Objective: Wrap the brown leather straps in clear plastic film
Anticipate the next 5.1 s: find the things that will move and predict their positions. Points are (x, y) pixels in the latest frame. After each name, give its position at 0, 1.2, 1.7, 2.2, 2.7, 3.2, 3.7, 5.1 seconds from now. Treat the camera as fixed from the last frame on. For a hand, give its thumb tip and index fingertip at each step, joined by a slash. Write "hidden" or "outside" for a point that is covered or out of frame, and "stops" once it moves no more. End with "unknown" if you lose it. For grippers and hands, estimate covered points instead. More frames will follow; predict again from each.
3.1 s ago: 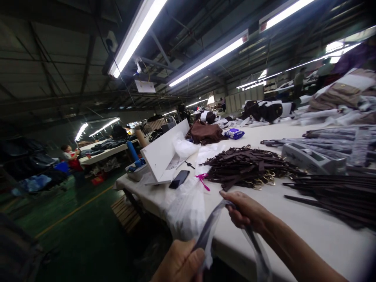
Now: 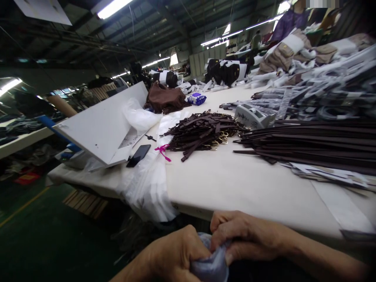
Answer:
strap wrapped in clear film: (210, 259) (240, 187) (238, 186) (239, 182) (238, 184) (236, 183) (234, 176) (237, 184)
small paper band: hidden hidden hidden hidden hidden (305, 179) (284, 176) (248, 206)
left hand: outside/(187, 271) (239, 194)/(247, 199) (244, 198)/(245, 191) (246, 193)/(244, 191) (242, 194)/(242, 192) (241, 194)/(242, 193) (236, 186)/(237, 183) (244, 196)/(244, 194)
right hand: (227, 261)/(212, 255) (257, 195)/(243, 193) (258, 196)/(244, 188) (251, 189)/(247, 187) (302, 164)/(300, 164) (308, 185)/(308, 177) (290, 181)/(292, 193) (256, 209)/(244, 204)

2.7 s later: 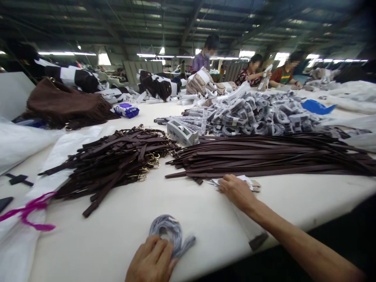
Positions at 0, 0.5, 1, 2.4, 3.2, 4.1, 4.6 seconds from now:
strap wrapped in clear film: (167, 237) (163, 239) (157, 235) (160, 249) (159, 251) (157, 256) (158, 250)
small paper band: hidden (224, 200) (208, 209) outside (167, 260) (164, 276) (167, 266)
left hand: (170, 257)/(173, 247) (167, 260)/(171, 251) (159, 255)/(162, 246) (168, 272)/(169, 263) (161, 273)/(163, 253) outside/(165, 263) (162, 278)/(168, 270)
right hand: (220, 186)/(219, 185) (226, 207)/(225, 197) (213, 216)/(217, 228) outside (170, 270)/(177, 270) (171, 270)/(170, 278) (172, 267)/(168, 270)

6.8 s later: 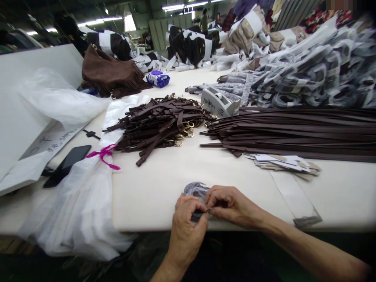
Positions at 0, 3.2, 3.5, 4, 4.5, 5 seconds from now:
strap wrapped in clear film: (197, 198) (190, 192) (189, 190) (189, 191) (191, 189) (210, 198)
small paper band: (207, 211) (200, 200) (198, 198) (201, 199) (202, 197) (201, 201)
left hand: (203, 213)/(207, 214) (191, 201)/(196, 197) (195, 202)/(194, 192) (197, 203)/(202, 200) (198, 202)/(202, 198) (203, 205)/(201, 199)
right hand: (212, 211)/(211, 215) (236, 98)/(237, 101) (202, 188)/(210, 194) (199, 203)/(210, 211) (208, 212)/(216, 201) (205, 208)/(219, 180)

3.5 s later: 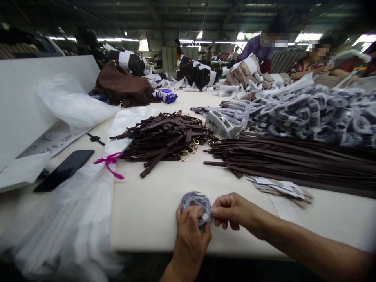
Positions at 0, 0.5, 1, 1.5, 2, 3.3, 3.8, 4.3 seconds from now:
strap wrapped in clear film: (196, 208) (196, 209) (198, 208) (223, 219) (243, 248) hidden hidden hidden
small paper band: (205, 218) (208, 219) (208, 217) (214, 221) (237, 232) hidden hidden hidden
left hand: (201, 222)/(202, 211) (203, 223)/(208, 221) (204, 222)/(209, 218) (218, 226)/(214, 219) (238, 228)/(234, 230) unknown
right hand: (213, 207)/(219, 215) (207, 224)/(216, 233) (216, 234)/(223, 222) (218, 229)/(229, 201) (246, 256)/(233, 214) unknown

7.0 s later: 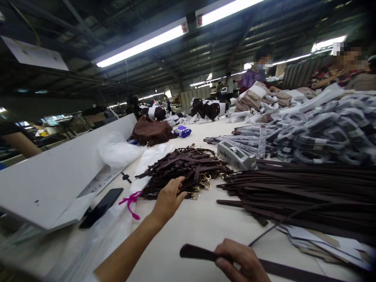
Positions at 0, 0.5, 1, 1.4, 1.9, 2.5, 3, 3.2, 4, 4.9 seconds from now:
long brown leather strap: (267, 266) (249, 251) outside outside outside outside outside outside outside outside
short brown strap with buckle: hidden (185, 152) (163, 206) (162, 272) outside outside outside outside outside (184, 249)
left hand: (186, 193)/(188, 181) (167, 144)/(170, 142) (130, 186)/(134, 186) (155, 270)/(147, 228) outside/(171, 245) outside outside (224, 281)/outside outside outside/(211, 257)
right hand: (217, 261)/(215, 261) (244, 217)/(235, 220) (227, 260)/(231, 268) outside outside (196, 281)/(184, 253) (239, 227)/(218, 218) (248, 232)/(228, 224) (238, 273)/(217, 253) (222, 237)/(224, 246)

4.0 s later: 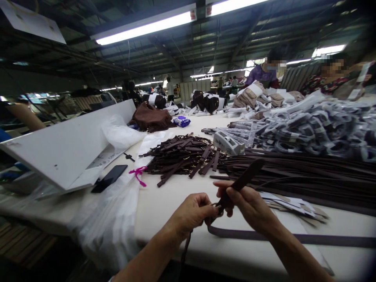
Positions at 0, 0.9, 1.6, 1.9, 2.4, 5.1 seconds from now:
long brown leather strap: (241, 234) (235, 228) (245, 245) (243, 242) (240, 242) hidden
short brown strap with buckle: (189, 237) (187, 193) (210, 195) (204, 189) (205, 187) hidden
left hand: (220, 209)/(213, 212) (210, 209)/(205, 199) (224, 211)/(219, 204) (219, 204)/(213, 200) (221, 208)/(217, 209) (161, 208)/(163, 207)
right hand: (223, 193)/(211, 187) (214, 183)/(214, 191) (218, 185)/(219, 192) (226, 203)/(225, 208) (222, 206)/(226, 216) unknown

